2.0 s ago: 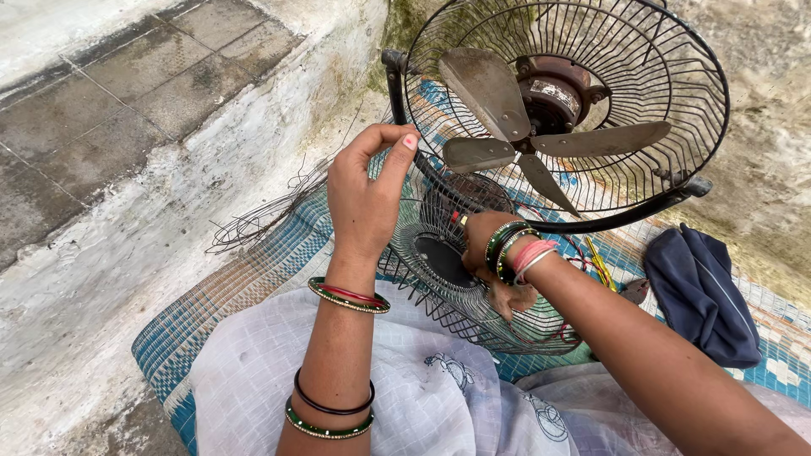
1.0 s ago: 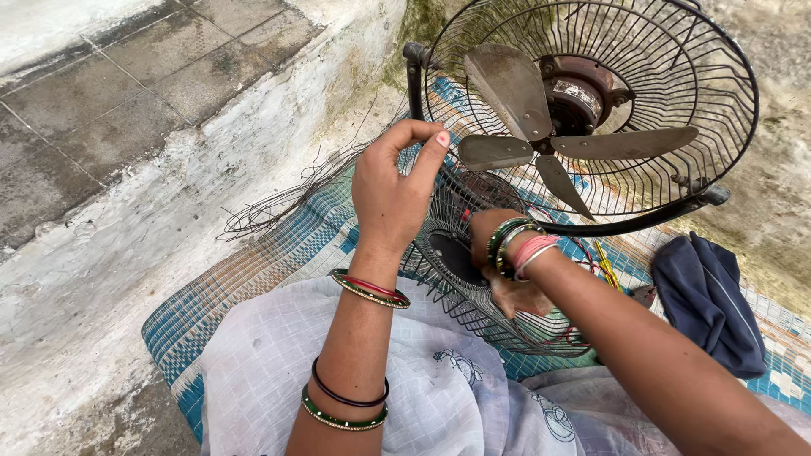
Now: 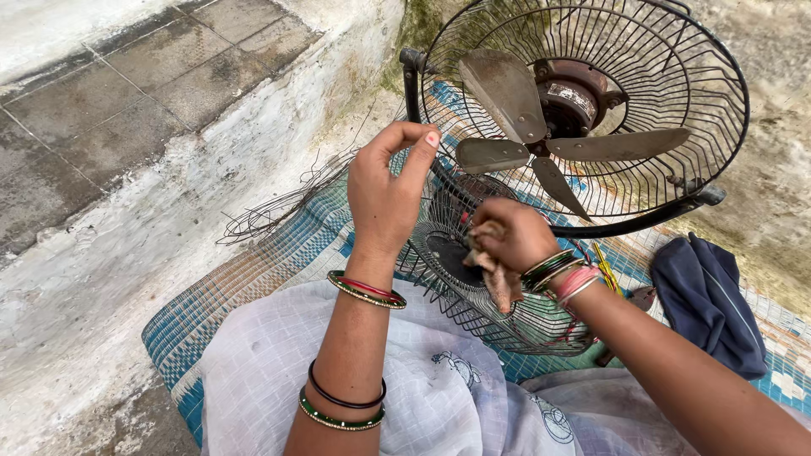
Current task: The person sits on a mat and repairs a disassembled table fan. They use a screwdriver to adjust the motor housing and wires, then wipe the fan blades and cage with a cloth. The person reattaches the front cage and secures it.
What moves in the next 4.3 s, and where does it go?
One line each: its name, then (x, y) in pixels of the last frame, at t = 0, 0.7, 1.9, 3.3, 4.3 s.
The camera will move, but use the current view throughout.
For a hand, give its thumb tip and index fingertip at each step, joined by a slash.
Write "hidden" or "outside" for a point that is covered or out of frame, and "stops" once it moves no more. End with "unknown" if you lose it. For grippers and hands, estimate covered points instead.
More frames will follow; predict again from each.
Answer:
round wire front fan cage: (455, 258) (462, 255) (463, 258) (474, 249) (468, 257)
peach cleaning cloth: (494, 269) (480, 249) (549, 282) (475, 233) (550, 292)
left hand: (434, 134)/(435, 136) (437, 130)/(438, 132) (430, 135)/(434, 136) (417, 137)/(427, 139) (423, 137)/(429, 137)
right hand: (483, 243)/(480, 227) (485, 230)/(478, 210) (516, 238)/(507, 239) (448, 257)/(431, 230) (520, 269)/(505, 259)

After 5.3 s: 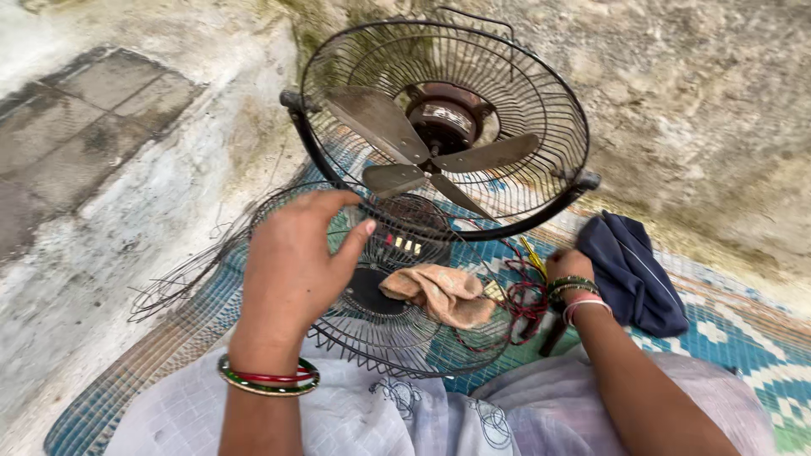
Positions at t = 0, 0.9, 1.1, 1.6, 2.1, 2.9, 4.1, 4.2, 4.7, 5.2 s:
peach cleaning cloth: (440, 293) (447, 299) (443, 293) (444, 274) (384, 225) (351, 243) (346, 261) (348, 263) (348, 269) (347, 271)
yellow screwdriver: (535, 258) (465, 284) (457, 260) (458, 248) (416, 157) (410, 236) (409, 276) (409, 277) (411, 281) (412, 285)
left hand: (372, 223)/(354, 199) (408, 295)/(410, 291) (417, 294)/(411, 276) (417, 299)/(406, 271) (358, 196)/(344, 199) (338, 208)/(339, 202) (322, 216)/(324, 205) (327, 220)/(327, 213) (329, 237)/(329, 226) (311, 239)/(319, 233)
right hand: (547, 257)/(550, 257) (481, 296)/(474, 271) (470, 276)/(469, 262) (462, 276)/(463, 261) (434, 182)/(431, 185) (428, 244)/(425, 222) (429, 265)/(424, 264) (431, 266)/(428, 265) (405, 287)/(413, 280) (438, 271)/(436, 271)

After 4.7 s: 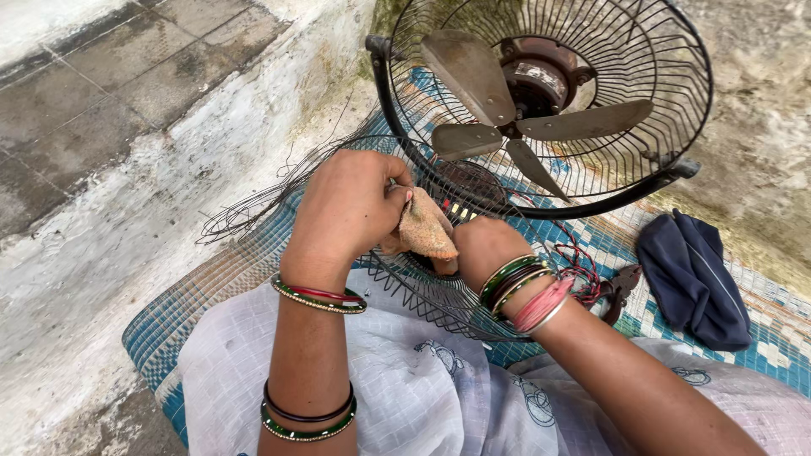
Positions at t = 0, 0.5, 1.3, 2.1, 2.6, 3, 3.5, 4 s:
peach cleaning cloth: (424, 229) (420, 233) (406, 216) (410, 219) (408, 226) (408, 224) (375, 176) (371, 166)
yellow screwdriver: (477, 253) (481, 257) hidden hidden hidden hidden (449, 192) (468, 243)
left hand: (404, 197)/(405, 186) (382, 198)/(390, 193) (392, 174)/(391, 171) (393, 168)/(390, 168) (401, 175)/(387, 177) (398, 177)/(385, 175) (340, 123)/(332, 118) (336, 109)/(328, 110)
right hand: (460, 263)/(468, 256) (495, 252)/(492, 252) (444, 251)/(445, 246) (472, 244)/(471, 245) (470, 247)/(469, 248) (452, 260)/(452, 256) (473, 189)/(462, 180) (475, 249)/(466, 242)

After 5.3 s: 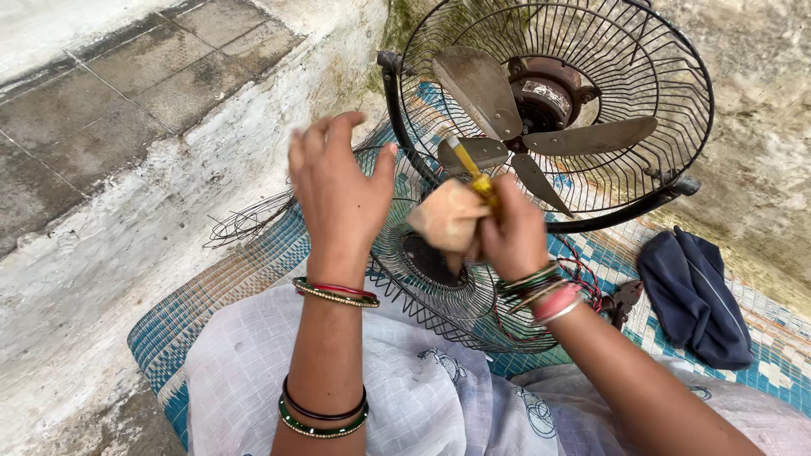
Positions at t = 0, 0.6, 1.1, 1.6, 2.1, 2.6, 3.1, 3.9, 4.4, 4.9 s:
peach cleaning cloth: (447, 219) (514, 254) (402, 236) (455, 233) (458, 263) (440, 248) (431, 236) (427, 238) (439, 233) (436, 229)
yellow screwdriver: (474, 174) (507, 220) (406, 219) (481, 189) (489, 203) (441, 235) (429, 245) (431, 250) (433, 244) (436, 238)
left hand: (388, 147)/(354, 112) (397, 164)/(340, 141) (376, 155)/(338, 146) (373, 152)/(352, 147) (381, 154)/(364, 151) (384, 151)/(368, 148) (384, 152)/(369, 148) (375, 158)/(363, 154) (380, 165)/(362, 151) (381, 161)/(362, 149)
right hand: (485, 217)/(479, 200) (527, 239)/(521, 221) (417, 240)/(405, 228) (493, 228)/(485, 210) (495, 232)/(489, 203) (458, 238)/(457, 235) (445, 248)/(440, 240) (446, 253)/(435, 246) (455, 240)/(464, 245) (447, 243)/(450, 243)

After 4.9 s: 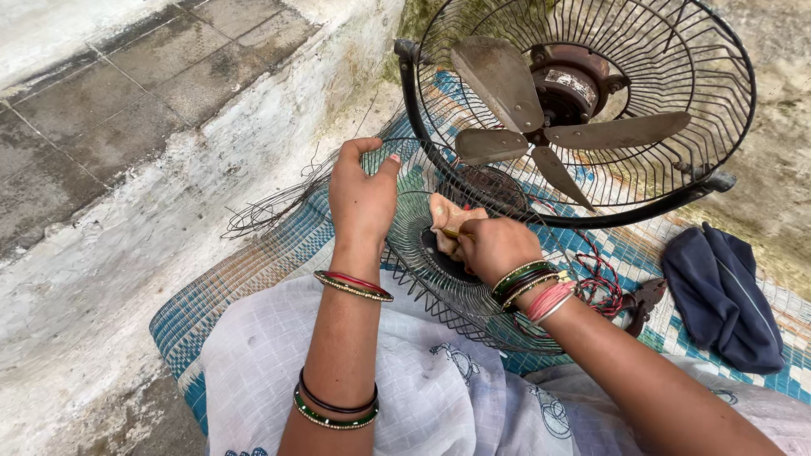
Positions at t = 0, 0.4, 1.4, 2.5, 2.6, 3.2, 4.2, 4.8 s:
round wire front fan cage: (450, 251) (452, 253) (450, 251) (437, 249) (443, 249) (440, 233) (412, 219) (413, 220)
peach cleaning cloth: (451, 224) (448, 234) (461, 225) (453, 232) (453, 231) (448, 225) (419, 213) (413, 214)
yellow screwdriver: (451, 233) (447, 243) (463, 236) (460, 239) (462, 236) (451, 237) (399, 221) (404, 222)
left hand: (395, 155)/(376, 143) (394, 153)/(376, 142) (387, 163)/(373, 148) (363, 172)/(318, 151) (370, 194)/(322, 173) (367, 241)/(324, 174) (330, 211)/(298, 145) (337, 210)/(302, 148)
right hand: (462, 239)/(466, 238) (467, 244)/(456, 235) (474, 244)/(475, 240) (480, 246)/(474, 236) (479, 246)/(472, 235) (470, 245)/(461, 232) (416, 232)/(408, 218) (421, 231)/(409, 214)

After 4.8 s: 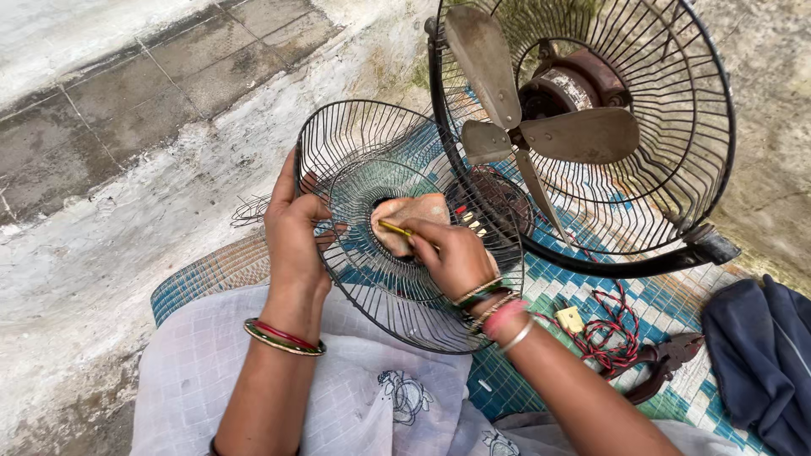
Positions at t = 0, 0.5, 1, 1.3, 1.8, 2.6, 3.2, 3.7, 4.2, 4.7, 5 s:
round wire front fan cage: (400, 227) (400, 228) (396, 229) (394, 229) (399, 230) (396, 231) (395, 229) (392, 230) (387, 232) stops
peach cleaning cloth: (411, 223) (433, 243) (441, 247) (435, 245) (409, 222) (417, 224) (410, 215) (426, 219) (437, 244) (476, 284) (449, 258)
yellow screwdriver: (397, 229) (444, 261) (450, 257) (438, 263) (403, 230) (424, 227) (402, 223) (427, 219) (458, 226) (502, 291) (467, 261)
left hand: (323, 207)/(303, 145) (324, 207)/(307, 149) (324, 203)/(304, 149) (325, 205)/(305, 150) (326, 206)/(306, 155) stops
right hand: (411, 240)/(403, 222) (465, 268)/(447, 257) (472, 256)/(459, 251) (460, 266)/(449, 255) (427, 240)/(416, 234) (436, 231)/(431, 217) (420, 229)/(416, 220) (436, 235)/(435, 223) (476, 230)/(476, 224) (499, 287)/(494, 282) (480, 264)/(472, 252)

